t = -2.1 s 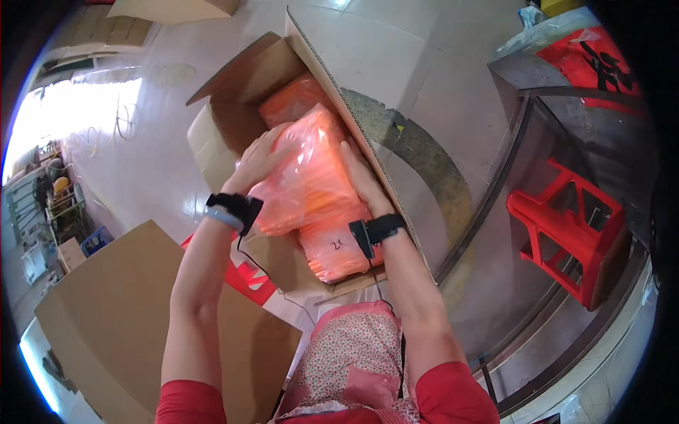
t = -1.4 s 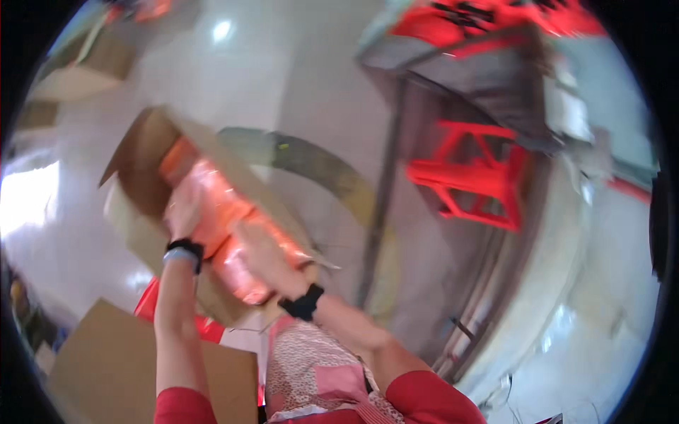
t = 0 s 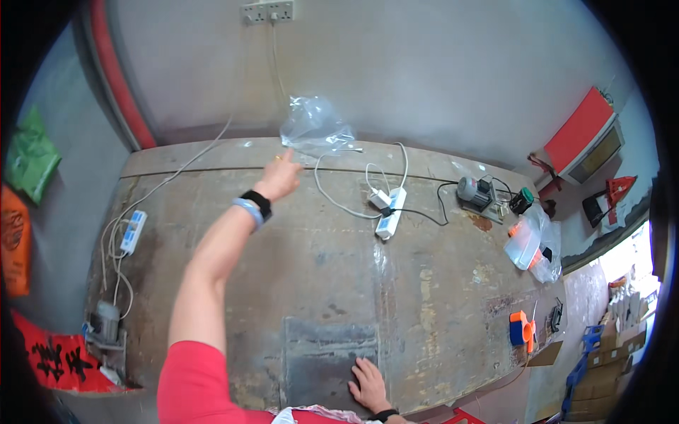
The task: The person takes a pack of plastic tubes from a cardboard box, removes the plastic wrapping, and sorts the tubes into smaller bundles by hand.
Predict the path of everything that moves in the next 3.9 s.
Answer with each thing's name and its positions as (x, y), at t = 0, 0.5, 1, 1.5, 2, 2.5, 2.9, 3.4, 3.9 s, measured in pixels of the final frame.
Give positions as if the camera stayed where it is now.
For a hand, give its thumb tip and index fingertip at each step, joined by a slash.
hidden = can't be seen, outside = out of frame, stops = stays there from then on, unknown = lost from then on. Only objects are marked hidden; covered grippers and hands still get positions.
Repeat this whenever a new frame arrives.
empty clear plastic bag: (315, 127) (322, 129) (425, 175) (486, 422) (540, 346) (571, 261) hidden hidden hidden
left hand: (296, 180)/(298, 171) (306, 144)/(310, 135) (269, 306)/(217, 286) outside outside outside outside unknown
right hand: (351, 383)/(355, 369) (343, 389)/(346, 372) (349, 382)/(354, 368) (440, 409)/(417, 387) (583, 354)/(580, 356) (531, 318)/(527, 319) (453, 375)/(449, 374) (456, 391)/(450, 385) unknown

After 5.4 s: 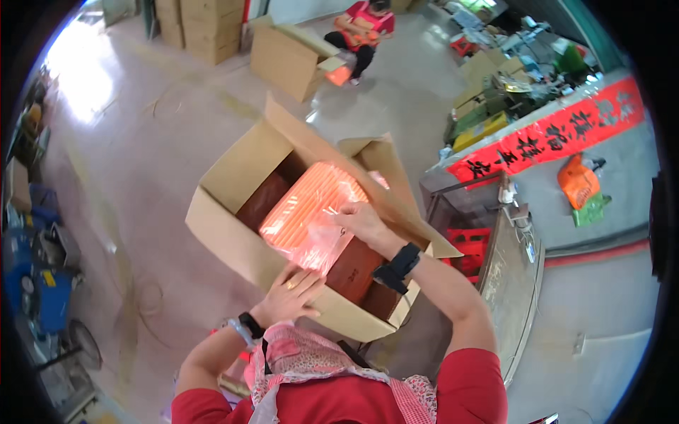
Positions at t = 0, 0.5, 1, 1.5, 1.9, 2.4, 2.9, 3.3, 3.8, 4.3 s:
clear bag of orange tubes: (313, 215) (444, 268) (502, 416) (457, 417) (455, 419) (451, 421) (452, 421) outside outside outside
large cardboard box: (313, 233) (250, 196) (338, 247) (372, 256) stops
left hand: (315, 315)/(320, 284) (291, 316)/(292, 295) (379, 366)/(393, 359) (445, 412)/(456, 406) (472, 416)/(477, 407) (467, 422)/(468, 410) (468, 418)/(468, 410) outside/(462, 413) outside/(462, 413) outside
right hand: (330, 217)/(341, 225) (462, 261)/(467, 277) (510, 408)/(510, 411) (464, 423)/(465, 423) outside/(462, 423) outside (457, 423)/outside outside outside outside

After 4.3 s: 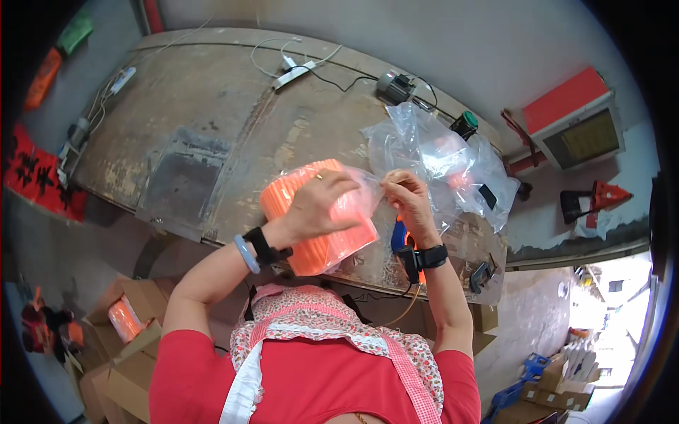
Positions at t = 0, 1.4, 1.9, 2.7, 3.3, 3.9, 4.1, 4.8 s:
empty clear plastic bag: (414, 159) (414, 159) (414, 159) (414, 159) (414, 159) (414, 159) (414, 159) (381, 179)
clear bag of orange tubes: (316, 215) (290, 212) (273, 202) (265, 214) (299, 209) (304, 156) (291, 152) (302, 151)
strip of clear tape: (373, 182) (452, 305) hidden hidden hidden hidden hidden hidden
left hand: (357, 214)/(355, 182) (268, 143)/(265, 143) (265, 153)/(256, 150) (257, 182)/(244, 172) (279, 140)/(277, 144) (232, 104)/(238, 115) (235, 116)/(237, 120) (392, 165)/(391, 162)
right hand: (388, 187)/(388, 182) (484, 308)/(482, 306) (482, 328)/(480, 329) (494, 302)/(497, 302) (342, 236)/(353, 214) (406, 124)/(413, 124) (435, 160)/(457, 152) (416, 223)/(428, 215)

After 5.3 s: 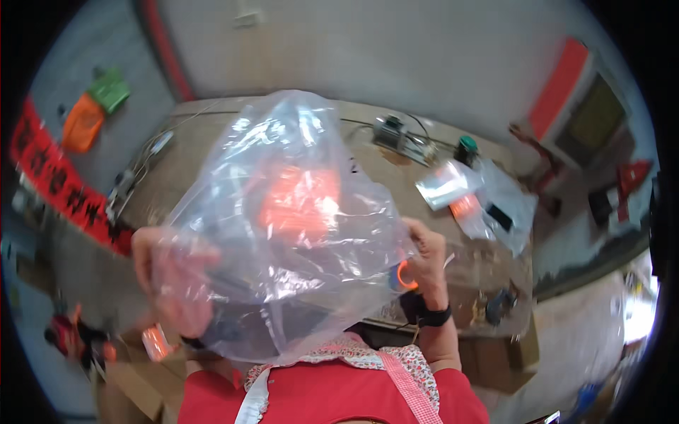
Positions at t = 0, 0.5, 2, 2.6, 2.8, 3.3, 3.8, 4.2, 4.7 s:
empty clear plastic bag: (286, 228) (278, 362) (266, 350) (284, 343) (283, 350) (223, 313) (208, 233) (220, 222) (221, 218)
left hand: (171, 243)/(168, 224) (259, 417)/(263, 415) (215, 393)/(219, 394) (219, 375)/(208, 369) (231, 372)/(227, 368) (163, 343)/(162, 338) (158, 240)/(161, 240) (184, 215)/(185, 217) (180, 214)/(184, 215)
right hand: (399, 238)/(408, 212) (318, 347)/(313, 348) (285, 309)/(273, 293) (302, 301)/(297, 300) (294, 309)/(288, 304) (279, 325)/(266, 321) (242, 238)/(241, 238) (304, 200)/(308, 177) (383, 202)/(380, 209)

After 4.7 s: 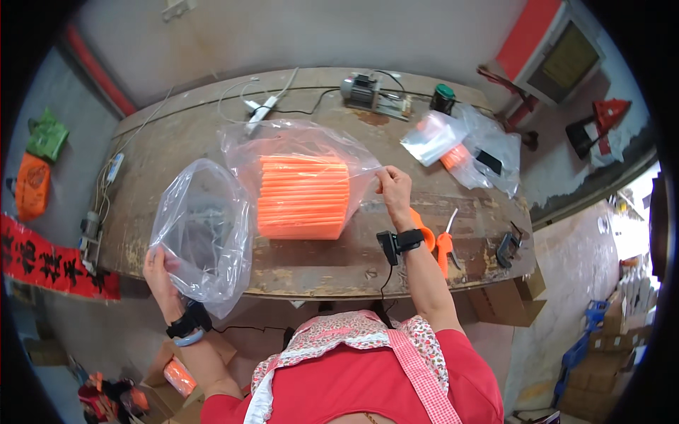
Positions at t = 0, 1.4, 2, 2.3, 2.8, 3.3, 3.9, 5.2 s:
empty clear plastic bag: (204, 233) (257, 193) (268, 179) stops
clear bag of orange tubes: (302, 189) (377, 186) (377, 186) (377, 186) (368, 188) stops
orange and blue tape dispenser: (422, 233) (276, 302) (278, 249) stops
orange air blow gun: (443, 250) (443, 250) (443, 250) (443, 250) (433, 253) (438, 254) (472, 285) (492, 296)
bundle of orange tubes: hidden hidden hidden hidden hidden hidden (387, 167) (452, 176)
left hand: (159, 247)/(163, 246) (206, 219)/(214, 213) (225, 221)/(206, 206) (371, 196)/(374, 188) (355, 176)/(355, 176) (367, 164)/(374, 153) (384, 181)/(394, 161) (448, 181)/(464, 156)
right hand: (381, 170)/(378, 178) (309, 308)/(301, 304) (338, 279)/(330, 267) (455, 267)/(463, 254) (429, 278)/(443, 252) (438, 275)/(448, 251) (467, 301)/(471, 281) (485, 311)/(487, 294)

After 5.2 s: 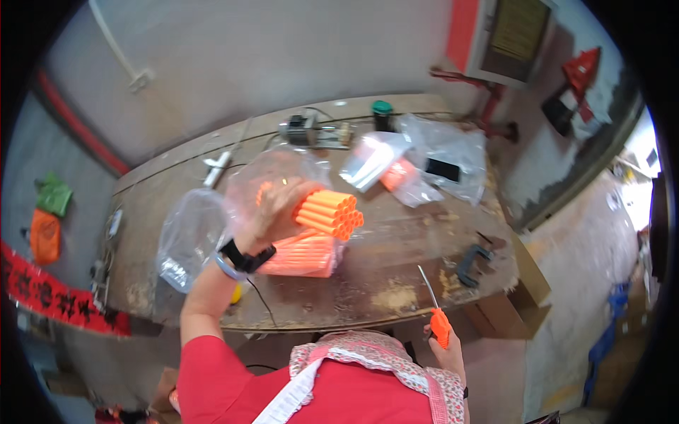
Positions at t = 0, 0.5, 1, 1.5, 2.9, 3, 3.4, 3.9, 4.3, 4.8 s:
orange air blow gun: (439, 324) (472, 368) (480, 363) (491, 352) (503, 325) (493, 317) (411, 233) (402, 259) stops
bundle of orange tubes: (316, 210) (455, 204) (463, 229) (462, 208) (428, 213) (416, 218) (372, 299) (347, 287) (347, 274) (342, 276)
left hand: (320, 215)/(321, 186) (451, 209)/(471, 207) (457, 236)/(479, 235) (468, 191)/(467, 190) (426, 223)/(442, 201) (414, 232)/(427, 206) (383, 321)/(379, 289) (352, 315)/(353, 288) (352, 299)/(350, 281) (345, 305)/(341, 277)
right hand: (432, 341)/(434, 322) (465, 376)/(476, 358) (475, 374)/(487, 356) (480, 363)/(490, 346) (494, 342)/(498, 320) (489, 331)/(492, 309) (415, 252)/(418, 230) (350, 307)/(337, 265) (349, 285)/(334, 260) (348, 280)/(336, 258)

